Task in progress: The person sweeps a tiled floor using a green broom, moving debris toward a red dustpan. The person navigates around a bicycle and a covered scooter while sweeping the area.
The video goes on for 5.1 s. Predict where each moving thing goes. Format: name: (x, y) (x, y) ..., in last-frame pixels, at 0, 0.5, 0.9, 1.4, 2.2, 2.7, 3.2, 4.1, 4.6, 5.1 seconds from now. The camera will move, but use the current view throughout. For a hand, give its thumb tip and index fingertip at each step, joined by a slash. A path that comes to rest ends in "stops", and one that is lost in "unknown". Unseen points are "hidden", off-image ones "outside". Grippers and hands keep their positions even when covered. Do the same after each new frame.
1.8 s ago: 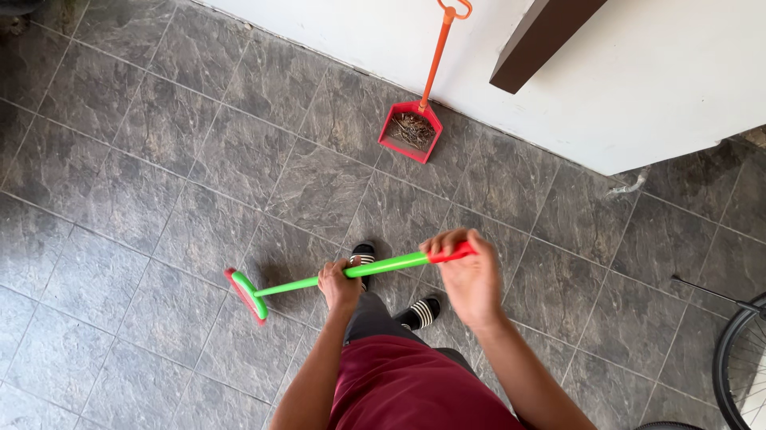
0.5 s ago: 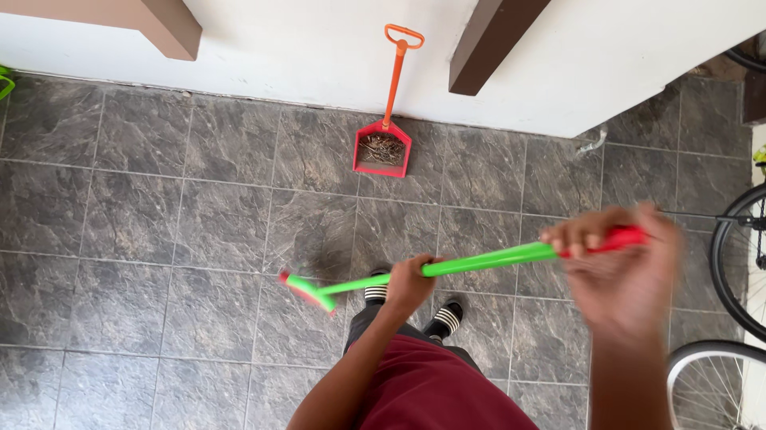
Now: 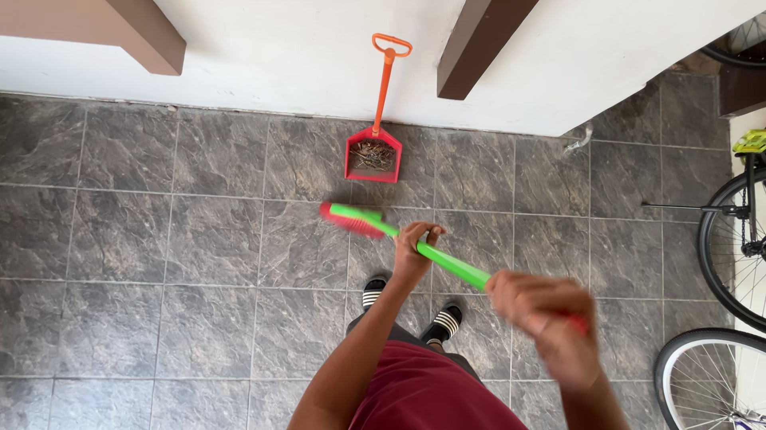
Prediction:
green broom with red bristles: (431, 253) (488, 279) (460, 276) (485, 331) outside (415, 387) (426, 406) (380, 347) outside (404, 417)
left hand: (438, 230)/(441, 232) (502, 272)/(489, 276) (461, 268)/(460, 265) (488, 304)/(480, 307) outside (414, 357)/(411, 356) (433, 372)/(421, 369) (394, 319)/(384, 317) (441, 428)/(430, 426) (401, 390)/(412, 393)
right hand: (532, 321)/(542, 337) (734, 381)/(713, 418) (578, 381)/(586, 387) outside outside outside outside outside outside outside

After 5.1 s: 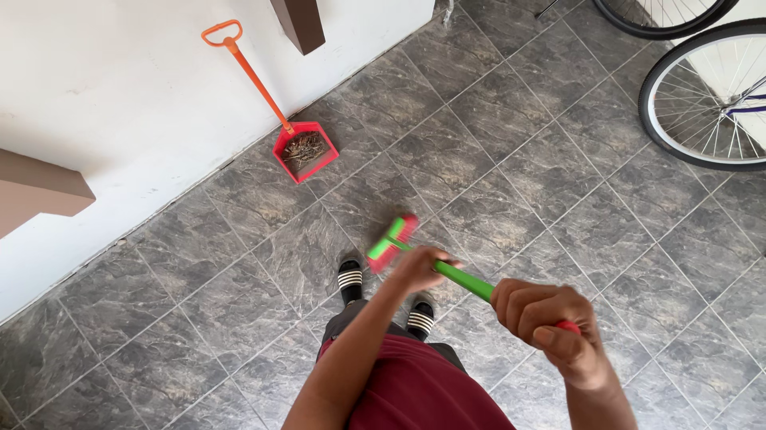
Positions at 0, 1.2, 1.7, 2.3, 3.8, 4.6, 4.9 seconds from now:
green broom with red bristles: (449, 271) (507, 308) (393, 228) (471, 205) (451, 258) (473, 255) (569, 315)
left hand: (447, 273)/(457, 269) (504, 308)/(502, 307) (402, 219)/(393, 224) (501, 215)/(496, 222) (467, 269)/(475, 268) (474, 245)/(472, 249) (571, 321)/(563, 321)
right hand: (541, 339)/(543, 349) (604, 386)/(612, 401) (477, 296)/(485, 323) (434, 251)/(473, 264) (509, 302)/(531, 315) (613, 358)/(620, 386) (626, 394)/(644, 410)

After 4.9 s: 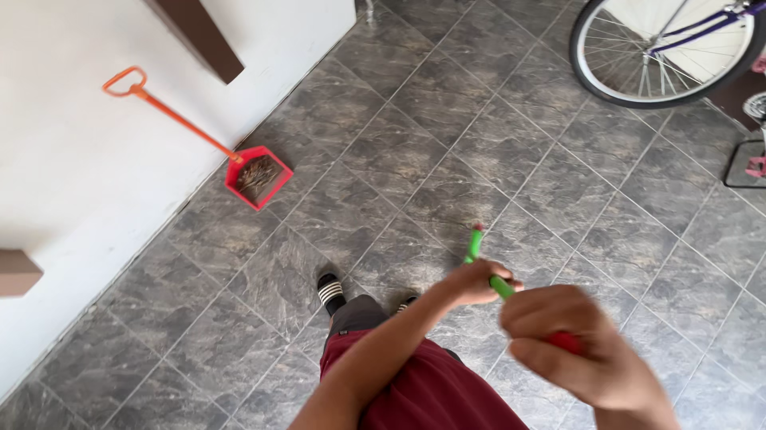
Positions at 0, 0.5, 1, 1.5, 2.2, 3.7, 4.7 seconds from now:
green broom with red bristles: (500, 285) (469, 268) (379, 226) (375, 120) (341, 102) (363, 76) (363, 84)
left hand: (520, 288)/(515, 290) (459, 270)/(463, 270) (378, 217)/(375, 218) (396, 131)/(390, 142) (373, 124)/(362, 141) (393, 105)/(381, 127) (392, 96)/(381, 108)
right hand: (521, 354)/(544, 365) (597, 333)/(604, 344) (470, 271)/(492, 292) (458, 153)/(480, 169) (354, 70)/(389, 79) (387, 15)/(423, 49) (370, 87)/(376, 106)

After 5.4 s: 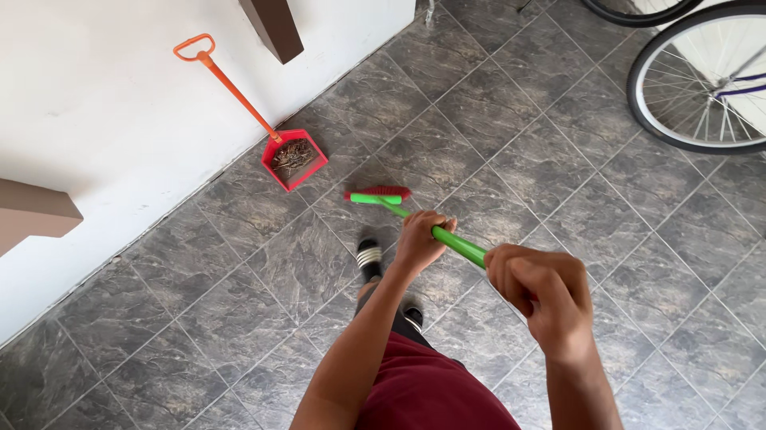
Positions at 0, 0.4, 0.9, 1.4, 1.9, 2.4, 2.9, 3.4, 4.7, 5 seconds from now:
green broom with red bristles: (446, 236) (425, 212) (379, 234) (437, 276) (432, 300) (356, 258) (435, 304) (375, 265) (386, 260) (356, 242)
left hand: (456, 221)/(444, 237) (439, 191)/(429, 206) (403, 228)/(390, 234) (468, 269)/(447, 282) (450, 299)/(457, 296) (379, 238)/(370, 254) (452, 305)/(462, 303) (397, 253)/(393, 260) (405, 255)/(403, 259) (376, 229)/(364, 240)
right hand: (526, 270)/(535, 310) (460, 300)/(467, 316) (386, 286)/(404, 317) (535, 404)/(567, 417) (486, 360)/(508, 371) (404, 347)/(424, 361) (508, 357)/(528, 388) (420, 332)/(438, 346) (435, 311)/(446, 333) (399, 303)/(413, 325)

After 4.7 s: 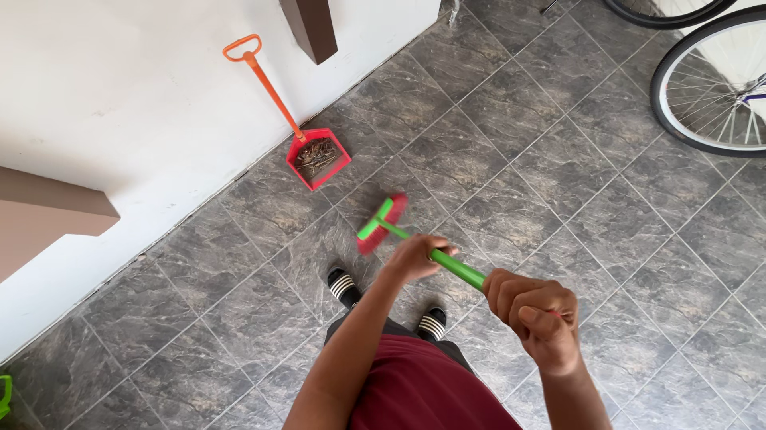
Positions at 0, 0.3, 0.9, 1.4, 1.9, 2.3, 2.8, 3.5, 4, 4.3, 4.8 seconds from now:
green broom with red bristles: (445, 260) (411, 242) (549, 324) (485, 302) (386, 245) (424, 298) (429, 313) (381, 260) (419, 305) (385, 258) (389, 264)
left hand: (452, 255)/(449, 259) (421, 229)/(408, 239) (537, 322)/(549, 319) (490, 297)/(482, 296) (407, 241)/(388, 249) (448, 299)/(451, 303) (443, 316)/(450, 320) (407, 255)/(390, 264) (441, 315)/(452, 318) (406, 259)/(396, 265) (420, 261)/(410, 269)
right hand: (527, 313)/(532, 335) (475, 304)/(485, 326) (719, 401)/outside (582, 379)/(581, 398) (447, 334)/(446, 356) outside (490, 409)/outside (447, 376)/(447, 403) (448, 398)/(469, 427) (444, 333)/(438, 358) (438, 392)/(433, 393)

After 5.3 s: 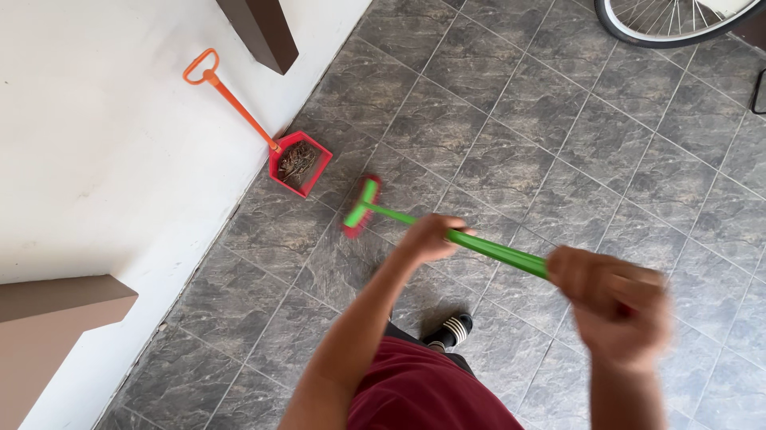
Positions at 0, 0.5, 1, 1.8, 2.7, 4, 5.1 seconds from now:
green broom with red bristles: (462, 239) (482, 249) (517, 282) (583, 349) outside outside outside
left hand: (460, 239)/(471, 235) (489, 239)/(487, 247) (512, 292)/(526, 289) (565, 327)/(547, 333) outside outside outside
right hand: (636, 286)/(613, 312) (647, 327)/(674, 350) (639, 348)/(644, 373) outside outside outside outside

